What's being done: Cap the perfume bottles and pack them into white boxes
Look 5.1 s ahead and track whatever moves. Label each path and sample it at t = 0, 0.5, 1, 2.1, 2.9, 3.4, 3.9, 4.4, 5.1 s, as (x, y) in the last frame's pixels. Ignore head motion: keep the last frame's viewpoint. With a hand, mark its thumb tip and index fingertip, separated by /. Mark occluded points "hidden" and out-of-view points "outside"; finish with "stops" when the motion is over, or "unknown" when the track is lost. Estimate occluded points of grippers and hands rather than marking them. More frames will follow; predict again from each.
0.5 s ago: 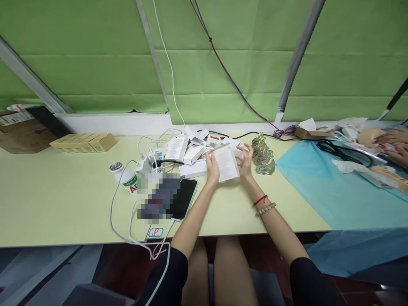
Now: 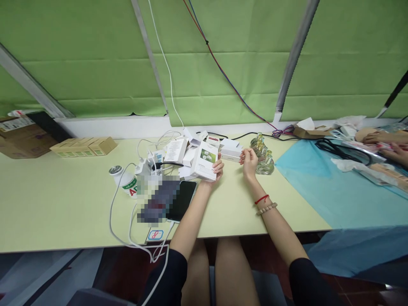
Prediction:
white printed perfume box: (206, 162) (214, 162) (221, 163) (233, 169) (230, 169) stops
glass perfume bottle: hidden (257, 156) (257, 152) (256, 155) (233, 161) hidden hidden hidden hidden
right hand: (246, 150)/(243, 153) (256, 154)/(254, 147) (252, 155)/(256, 149) (280, 148)/(276, 152) (232, 153)/(231, 151) (234, 157)/(231, 152) (233, 157)/(230, 153) (239, 154)/(240, 153) (235, 154)/(233, 152)

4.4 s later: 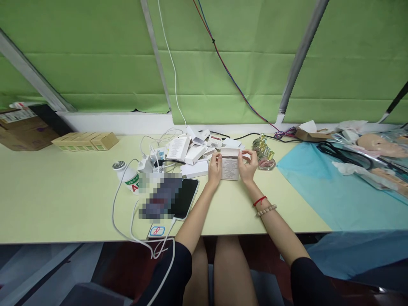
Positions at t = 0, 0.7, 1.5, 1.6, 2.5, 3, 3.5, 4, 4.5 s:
white printed perfume box: (230, 166) (231, 166) (229, 166) (229, 167) (229, 167) (229, 167) (228, 162) (238, 156) (239, 156)
white cardboard box insert: (194, 169) (194, 169) (194, 169) (194, 169) (194, 169) (194, 169) (194, 169) (193, 169) (211, 172)
left hand: (220, 156)/(222, 155) (224, 159)/(226, 155) (223, 158)/(223, 156) (223, 158)/(223, 159) (229, 161)/(227, 159) (222, 157)/(222, 155) (215, 157)/(218, 155) (220, 165)/(211, 158) (232, 169)/(224, 164)
right hand: (242, 154)/(243, 153) (238, 153)/(236, 151) (236, 155)/(231, 154) (236, 157)/(230, 155) (235, 156)/(229, 156) (233, 158)/(227, 160) (223, 168)/(231, 152) (237, 159)/(243, 150) (238, 155)/(245, 148)

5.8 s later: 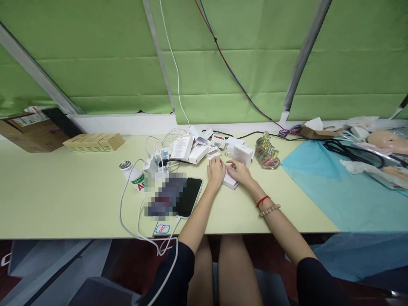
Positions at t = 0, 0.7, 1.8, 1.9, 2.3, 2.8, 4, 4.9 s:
white cardboard box insert: (228, 178) (225, 159) (221, 156) (221, 156) (220, 156) (219, 155) (228, 160) (230, 162)
left hand: (222, 163)/(222, 163) (234, 163)/(216, 151) (231, 159)/(210, 152) (231, 159)/(210, 152) (230, 157)/(210, 152) (226, 157)/(210, 150) (217, 152)/(228, 152) (206, 156)/(199, 152)
right hand: (228, 169)/(226, 163) (233, 157)/(232, 155) (232, 157)/(229, 154) (231, 157)/(228, 154) (231, 157)/(228, 154) (229, 158)/(225, 156) (224, 163)/(231, 151) (223, 163)/(231, 156)

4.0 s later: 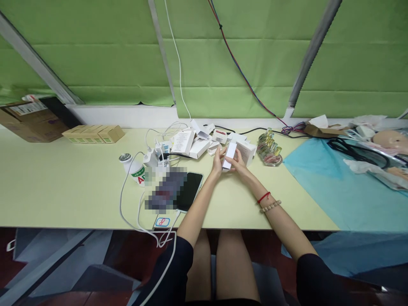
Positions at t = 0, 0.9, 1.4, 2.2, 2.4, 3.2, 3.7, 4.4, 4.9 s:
white cardboard box insert: (229, 156) (231, 158) (231, 157) (231, 158) (231, 157) (231, 158) (228, 161) (222, 162) (229, 158)
white printed perfume box: (183, 142) (183, 142) (183, 142) (183, 141) (184, 142) (177, 141) (169, 140) (174, 138) (207, 146)
left hand: (218, 147)/(230, 147) (206, 150)/(200, 146) (193, 152)/(187, 149) (203, 154)/(192, 145) (205, 156)/(194, 149) (203, 154)/(192, 150) (192, 145)/(186, 138) (176, 135)/(170, 133) (217, 146)/(217, 147)
right hand: (225, 158)/(232, 146) (224, 158)/(232, 151) (224, 158)/(233, 152) (223, 159)/(233, 151) (224, 159)/(233, 151) (224, 159)/(233, 151) (220, 162)/(232, 149) (216, 164)/(227, 147) (225, 158)/(238, 144)

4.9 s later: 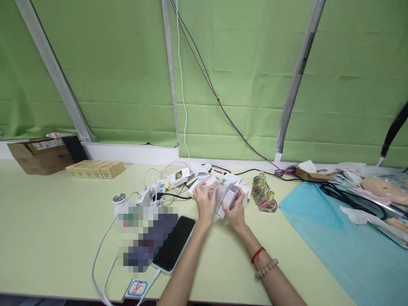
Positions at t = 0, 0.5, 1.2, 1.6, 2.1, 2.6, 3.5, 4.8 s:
white cardboard box insert: (227, 201) (230, 203) (238, 199) (241, 197) (241, 195) (241, 192) (220, 190) hidden
white printed perfume box: (205, 189) (210, 192) (221, 197) (221, 195) (222, 199) (225, 201) (221, 199) (224, 207)
left hand: (215, 188)/(215, 189) (210, 194)/(210, 188) (216, 198)/(218, 193) (218, 193)/(221, 188) (223, 198)/(223, 193) (226, 201)/(229, 197) (219, 193)/(210, 186) (217, 191)/(219, 196)
right hand: (223, 201)/(236, 186) (222, 204)/(237, 188) (230, 198)/(248, 181) (243, 196)/(251, 184) (236, 194)/(255, 185) (229, 195)/(249, 183) (222, 205)/(227, 187) (223, 201)/(229, 190)

